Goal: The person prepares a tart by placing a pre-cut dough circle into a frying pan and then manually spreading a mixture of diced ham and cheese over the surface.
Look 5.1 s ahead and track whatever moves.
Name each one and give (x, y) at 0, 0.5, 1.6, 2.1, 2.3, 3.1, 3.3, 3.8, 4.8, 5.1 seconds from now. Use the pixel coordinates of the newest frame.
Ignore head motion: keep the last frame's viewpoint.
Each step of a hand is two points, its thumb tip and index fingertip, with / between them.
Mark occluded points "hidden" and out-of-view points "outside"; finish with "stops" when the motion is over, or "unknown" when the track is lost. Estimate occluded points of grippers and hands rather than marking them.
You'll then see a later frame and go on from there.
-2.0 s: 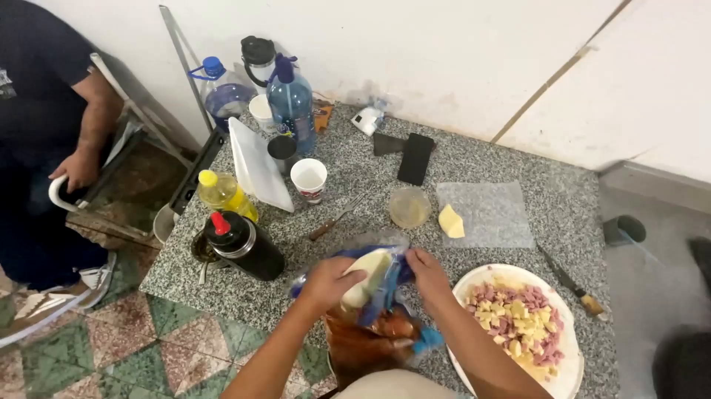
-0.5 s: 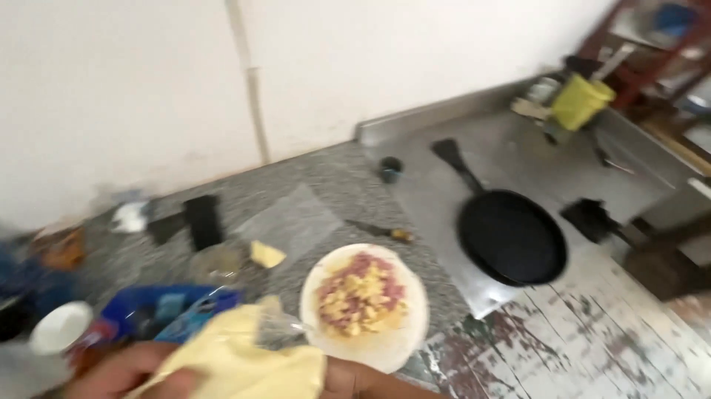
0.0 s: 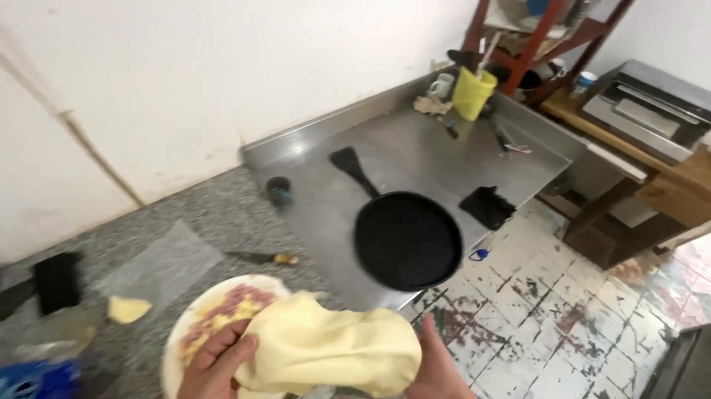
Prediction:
round dough sheet: (330, 348) (414, 267) (416, 231) (416, 230) (415, 229) (415, 226) (412, 230) (417, 226) (410, 233) (416, 232)
clear plastic film: hidden hidden (415, 228) (418, 229) (419, 231) (422, 230) (418, 234) (431, 228) (417, 233) (425, 224)
left hand: (255, 342)/(253, 333) (372, 292)/(372, 283) (404, 257)/(394, 253) (404, 269)/(397, 264) (450, 254)/(442, 260) (436, 236)/(440, 242) (432, 238)/(436, 245) (421, 232)/(426, 236) (440, 229)/(440, 228) (419, 226)/(424, 225)

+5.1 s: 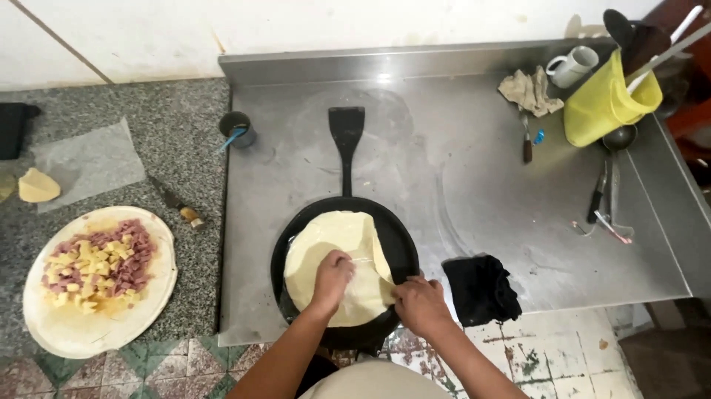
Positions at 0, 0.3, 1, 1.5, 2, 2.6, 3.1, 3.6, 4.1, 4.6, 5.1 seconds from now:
round dough sheet: (339, 266) (335, 263) (346, 268) (345, 266) (345, 266) (347, 277) (345, 278) (346, 275) (342, 277) (353, 271) (351, 266)
clear plastic film: (355, 264) (349, 260) (352, 262) (364, 259) (355, 254) (311, 303) (145, 303) (182, 110) (237, 106) stops
left hand: (345, 262)/(353, 263) (354, 261)/(366, 257) (330, 265)/(336, 268) (366, 242)/(365, 237) (339, 242)/(345, 240) (242, 296)/(256, 296) outside (135, 82)/(102, 53) (288, 224)/(293, 209) (338, 226)/(335, 225) (332, 217)/(331, 218)
right hand: (403, 301)/(399, 306) (379, 284)/(379, 271) (392, 247)/(391, 236) (396, 244)/(392, 237) (378, 240)/(374, 224) (351, 265)/(359, 239) (350, 268)/(358, 247) (359, 256)/(364, 239) (357, 223)/(358, 217) (350, 216)/(352, 209) (354, 218)/(351, 211)

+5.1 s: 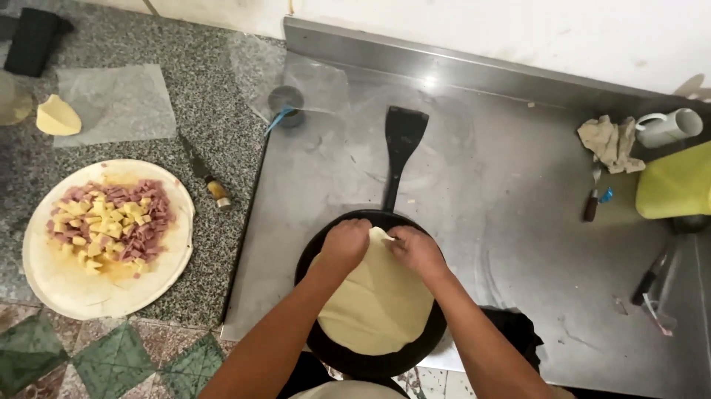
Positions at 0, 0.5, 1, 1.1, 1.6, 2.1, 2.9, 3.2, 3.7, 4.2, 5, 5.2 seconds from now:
left hand: (364, 234)/(362, 234) (370, 238)/(372, 235) (380, 242)/(375, 242) (382, 241)/(377, 241) (384, 238)/(380, 236) (386, 246)/(379, 239) (383, 244)/(388, 238) (395, 246)/(399, 241) (396, 247)/(398, 243) (392, 251)/(397, 244) (398, 242)/(411, 226) (383, 236)/(390, 224)
right hand: (390, 245)/(388, 235) (387, 247)/(381, 245) (389, 250)/(391, 233) (400, 256)/(400, 240) (410, 259)/(412, 247) (417, 255)/(418, 250) (407, 252)/(405, 246) (407, 255)/(403, 250) (402, 257)/(405, 248) (400, 258)/(410, 251) (416, 262)/(414, 250) (405, 256)/(406, 237)

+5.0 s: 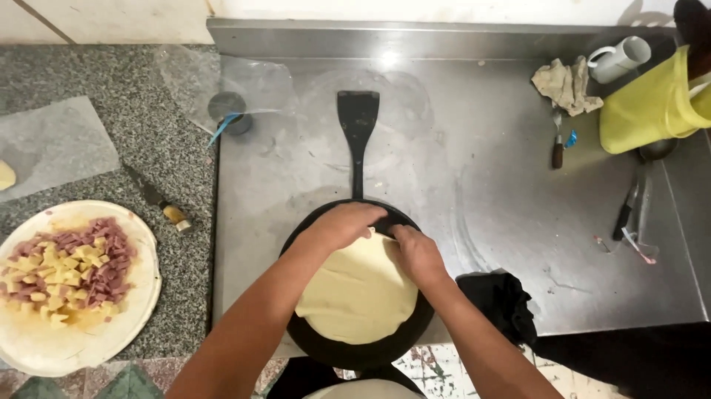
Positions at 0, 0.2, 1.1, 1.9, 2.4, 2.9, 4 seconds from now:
round dough sheet: (355, 288) (355, 286) (351, 294) (334, 292) stops
black frying pan: (357, 285) (357, 285) (356, 291) (339, 284) stops
left hand: (371, 231)/(380, 212) (354, 228)/(360, 214) (279, 263)/(274, 275) (306, 253)/(299, 251) (316, 236)/(316, 226) (318, 229)/(319, 218) (331, 237)/(336, 222)
right hand: (393, 247)/(390, 235) (381, 243)/(378, 224) (430, 300)/(436, 280) (345, 238)/(334, 215) (334, 228)/(335, 227) (335, 236)/(333, 235) (337, 242)/(337, 242)

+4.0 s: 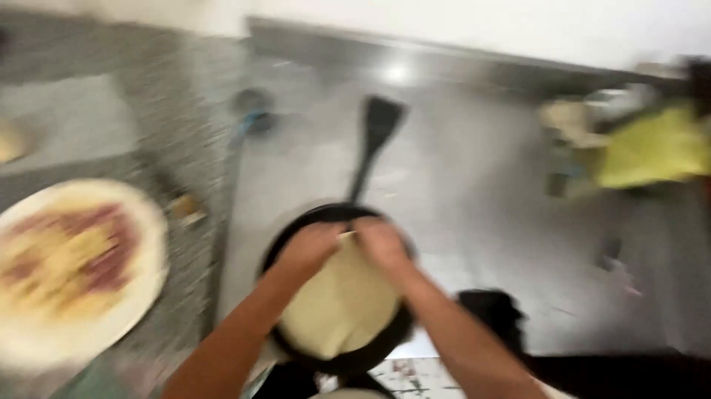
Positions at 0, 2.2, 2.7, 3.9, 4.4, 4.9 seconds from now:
left hand: (341, 242)/(347, 227) outside (308, 273)/(308, 255) (321, 238)/(322, 234) (344, 230)/(350, 226) (348, 240)/(353, 224)
right hand: (341, 247)/(341, 248) (373, 384)/(368, 378) (336, 249)/(334, 239) (356, 243)/(351, 223) (366, 245)/(362, 236) (360, 246)/(361, 239)

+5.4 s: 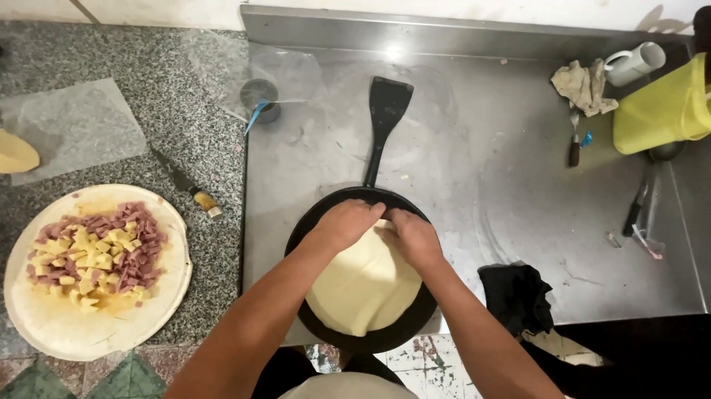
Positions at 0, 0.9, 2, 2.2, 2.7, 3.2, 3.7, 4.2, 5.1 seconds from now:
handful of diced ham and cheese: hidden hidden (94, 250) (96, 250) (86, 226) (92, 222) (355, 248) (344, 240) (343, 243)
left hand: (366, 228)/(377, 209) (354, 229)/(365, 200) (111, 291)/(135, 242) (107, 272)/(130, 244) (88, 243)/(110, 218) (121, 232)/(120, 216) (353, 265)/(354, 232) (335, 259)/(336, 243) (325, 260)/(329, 256)
right hand: (384, 235)/(390, 223) (391, 234)/(390, 217) (279, 306)/(272, 289) (245, 312)/(238, 295) (275, 328)/(272, 311) (332, 347)/(330, 331) (384, 320)/(380, 302) (349, 270)/(343, 247) (358, 268)/(354, 246)

